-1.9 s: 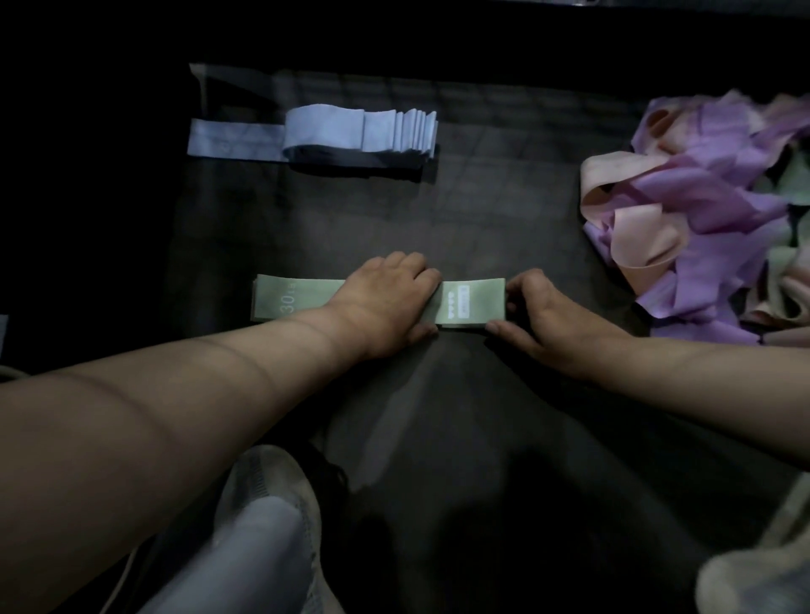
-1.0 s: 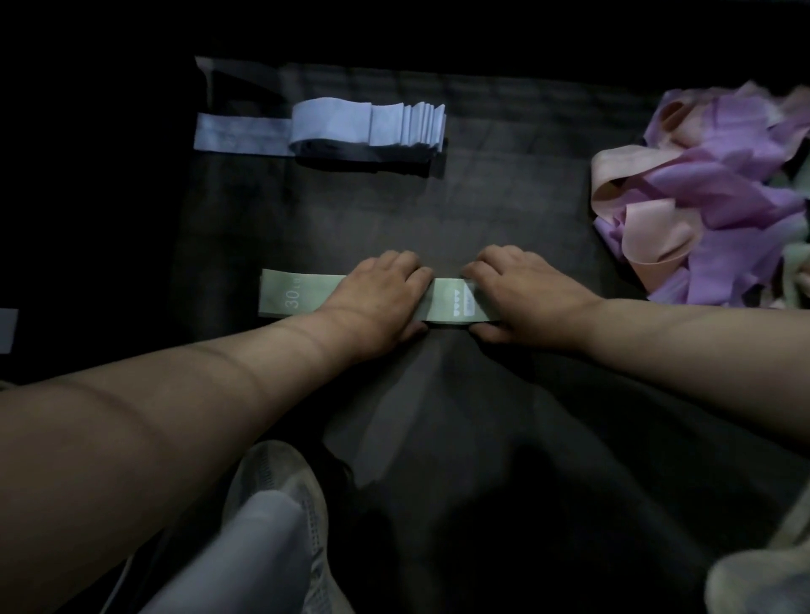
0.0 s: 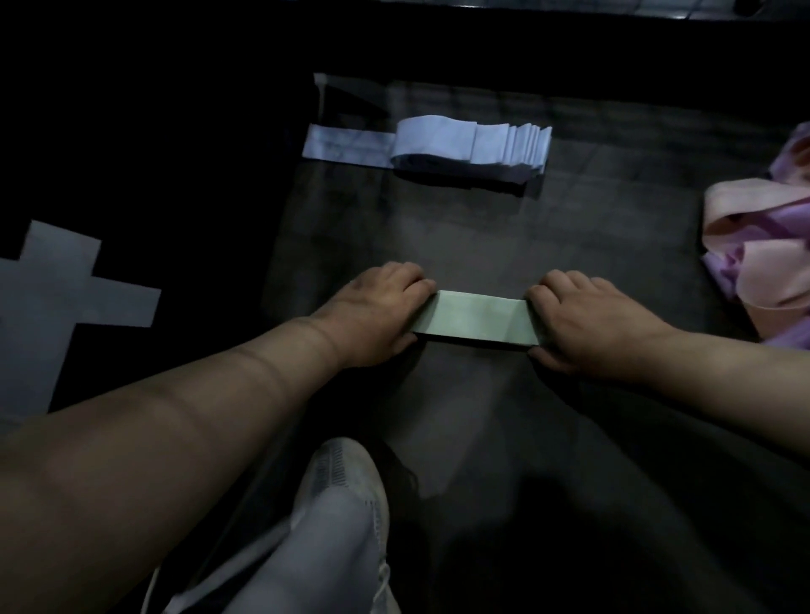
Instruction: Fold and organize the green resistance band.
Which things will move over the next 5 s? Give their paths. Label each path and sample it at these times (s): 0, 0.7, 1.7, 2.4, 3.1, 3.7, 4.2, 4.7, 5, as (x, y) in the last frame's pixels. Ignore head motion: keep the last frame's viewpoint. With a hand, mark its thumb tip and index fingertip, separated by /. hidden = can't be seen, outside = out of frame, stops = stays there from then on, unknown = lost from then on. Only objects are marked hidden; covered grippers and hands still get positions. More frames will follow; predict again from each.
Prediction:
stack of green resistance bands: (471, 318) (468, 313) (470, 319) (468, 314) (471, 315) (468, 315) (452, 324) (460, 322) (460, 322)
left hand: (406, 341)/(419, 288) (392, 325)/(400, 275) (351, 285)/(354, 282) (390, 332)/(395, 277) (378, 280)/(344, 248) (390, 346)/(400, 276) (411, 341)/(400, 280) (680, 261)/(655, 227) outside
right hand: (522, 352)/(528, 303) (539, 350)/(553, 310) (585, 320)/(605, 314) (555, 357)/(555, 297) (566, 336)/(604, 288) (556, 370)/(556, 291) (553, 361)/(560, 284) outside outside

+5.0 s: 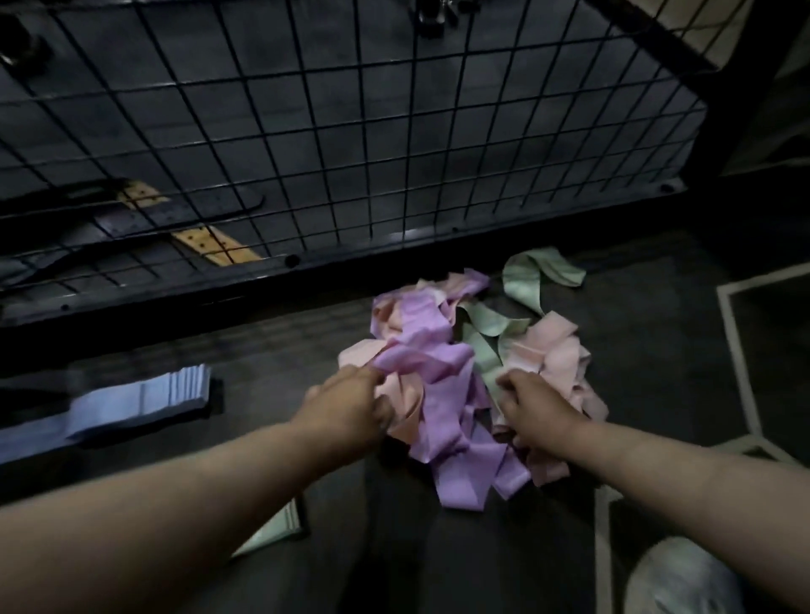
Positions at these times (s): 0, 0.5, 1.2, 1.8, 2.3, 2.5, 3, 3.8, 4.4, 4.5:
green resistance band: (486, 348) (484, 353) (487, 353) (487, 312) (479, 315) (441, 338) (282, 449) (165, 558) (176, 559) (178, 558)
left hand: (394, 390)/(393, 376) (467, 418)/(463, 407) (471, 338)/(479, 323) (477, 321)/(485, 315) (439, 394)/(453, 383) (379, 406)/(387, 401) (163, 489)/(159, 487) (8, 610)/(2, 592) outside/(43, 575) outside/(84, 565)
right hand: (496, 400)/(496, 390) (503, 355)/(494, 344) (474, 310)/(470, 281) (484, 252)/(446, 272) (511, 215)/(490, 226) (496, 258)/(487, 264) (361, 404)/(366, 408) (241, 515)/(244, 490) (250, 553)/(264, 485) (251, 579)/(254, 489)

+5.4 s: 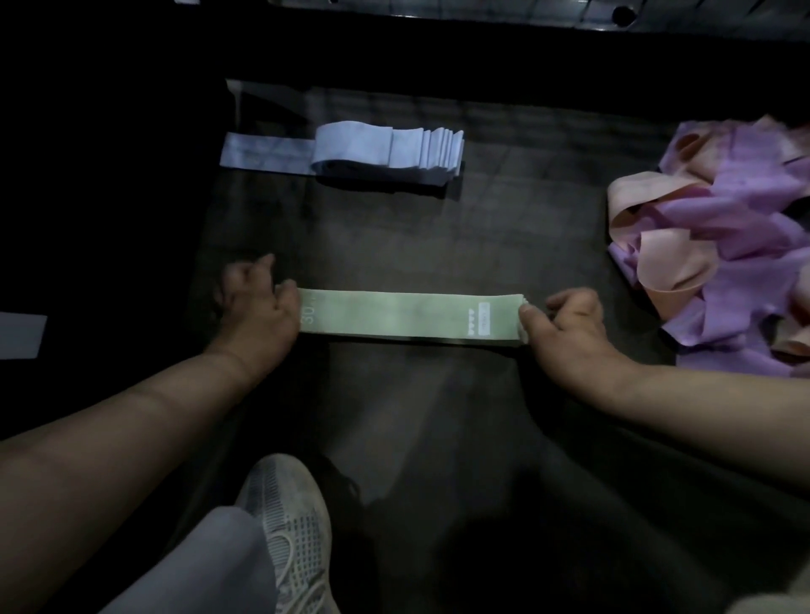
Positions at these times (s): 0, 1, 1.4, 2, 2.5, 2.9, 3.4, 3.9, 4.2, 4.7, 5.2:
green resistance band: (399, 315) (390, 314) (389, 311) (391, 307) (397, 308) (400, 311) (390, 308) (391, 307) (759, 308) stops
left hand: (293, 280)/(271, 259) (341, 339)/(346, 289) (332, 340)/(337, 293) (342, 333)/(345, 279) (331, 308)/(313, 267) (282, 289)/(279, 276) (317, 340)/(326, 280) (322, 345)/(325, 284) (379, 304)/(371, 269) (594, 311)/(581, 280) (775, 303)/(776, 250)
right hand: (519, 306)/(543, 307) (459, 343)/(461, 297) (458, 333)/(464, 296) (477, 351)/(482, 300) (480, 330)/(503, 268) (510, 322)/(525, 296) (477, 350)/(472, 288) (477, 348)/(479, 291) (498, 328)/(503, 284) (709, 329)/(699, 267) outside

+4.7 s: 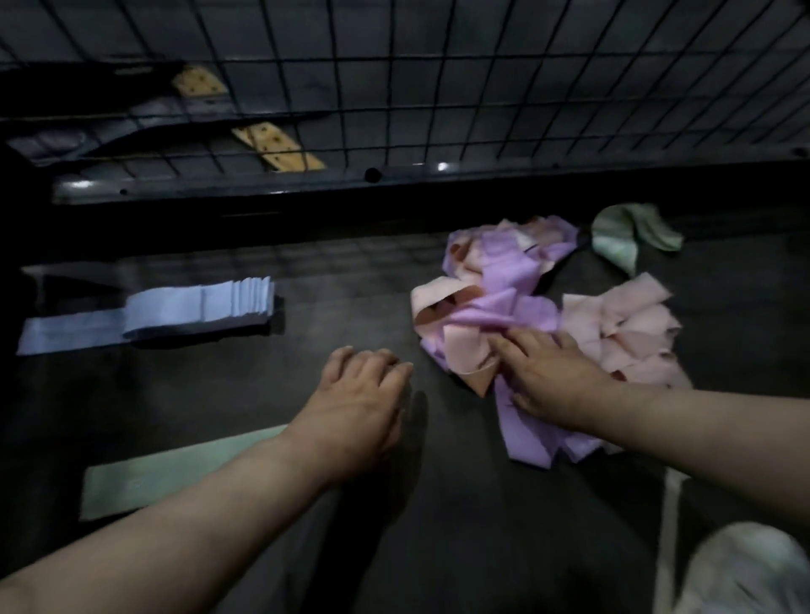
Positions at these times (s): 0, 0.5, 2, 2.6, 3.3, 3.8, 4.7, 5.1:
green resistance band: (630, 228) (630, 228) (537, 307) (509, 319) (529, 320) (514, 329) (474, 365) (475, 338)
left hand: (400, 417)/(397, 384) (540, 367)/(535, 321) (519, 339)/(525, 329) (457, 341)/(461, 324) (430, 343)/(443, 332) (427, 332)/(423, 298) (436, 309)/(434, 291) (451, 321)/(457, 292)
right hand: (515, 394)/(496, 342) (566, 337)/(561, 322) (589, 257)/(573, 262) (595, 292)/(590, 294) (620, 313)/(619, 296) (631, 316)/(608, 292) (448, 304)/(443, 305) (433, 251)/(439, 269)

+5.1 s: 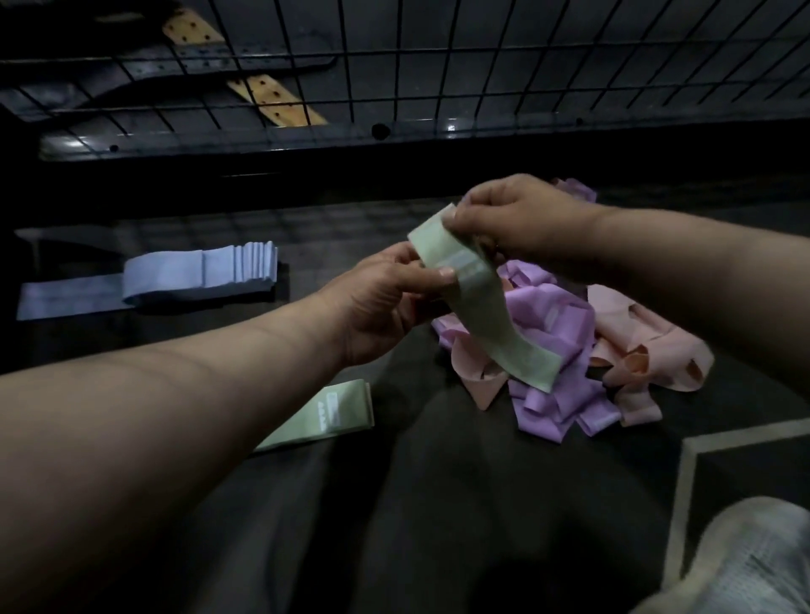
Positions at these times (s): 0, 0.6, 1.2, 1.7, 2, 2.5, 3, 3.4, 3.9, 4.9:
green resistance band: (483, 308) (419, 288) (332, 333) (284, 387) (287, 400) (293, 399) (292, 402) (289, 402) (287, 402) (307, 399)
left hand: (460, 286)/(466, 258) (415, 279)/(424, 279) (167, 399)/(168, 396) (89, 437)/(82, 417) (104, 448)/(100, 416) (154, 518)/(144, 418) (145, 493)/(150, 419) (161, 483)/(155, 427) (272, 453)/(265, 394) (219, 455)/(222, 400)
right hand: (441, 211)/(448, 232) (503, 196)/(487, 181) (399, 293)/(393, 298) (350, 377)/(331, 368) (344, 402)/(335, 381) (339, 459)/(338, 377) (332, 449)/(327, 383) (347, 460)/(336, 372) (357, 450)/(358, 387) (327, 441)/(328, 394)

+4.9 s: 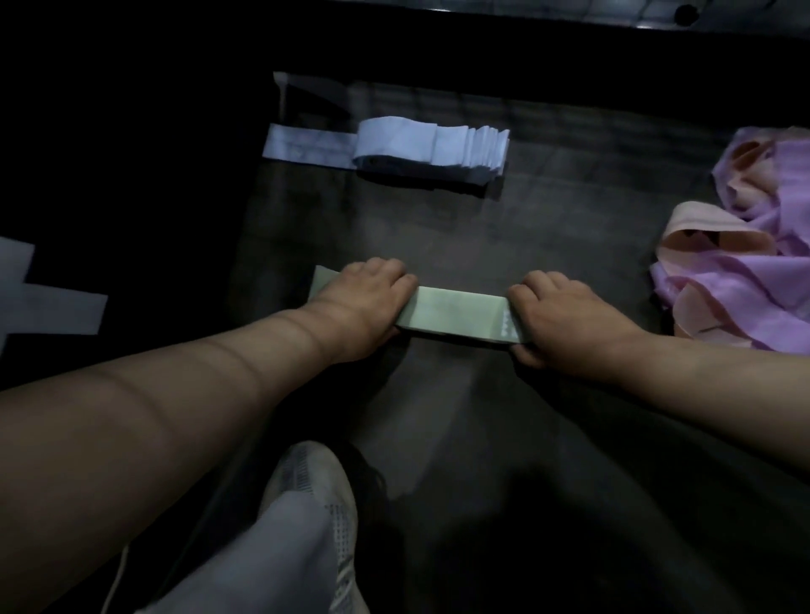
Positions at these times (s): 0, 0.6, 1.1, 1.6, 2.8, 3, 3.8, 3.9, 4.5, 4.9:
green resistance band: (434, 310) (427, 312) (417, 327) (417, 327) (417, 327) (417, 327) (417, 327) (417, 327) (424, 315) (419, 313)
pile of purple and pink bands: (747, 253) (747, 253) outside outside outside outside outside outside (783, 246) (783, 246)
left hand: (406, 326)/(415, 279) (364, 302)/(354, 286) (533, 296)/(524, 275) (771, 334)/outside outside outside (531, 264)/(551, 251) (480, 267)/(494, 251) (445, 331)/(461, 279) (335, 283)/(292, 266)
right hand: (508, 346)/(515, 304) (504, 316)/(516, 301) (685, 340)/(670, 290) outside outside outside outside/(803, 211) (759, 278)/(744, 213) (530, 327)/(566, 323) (490, 355)/(491, 325)

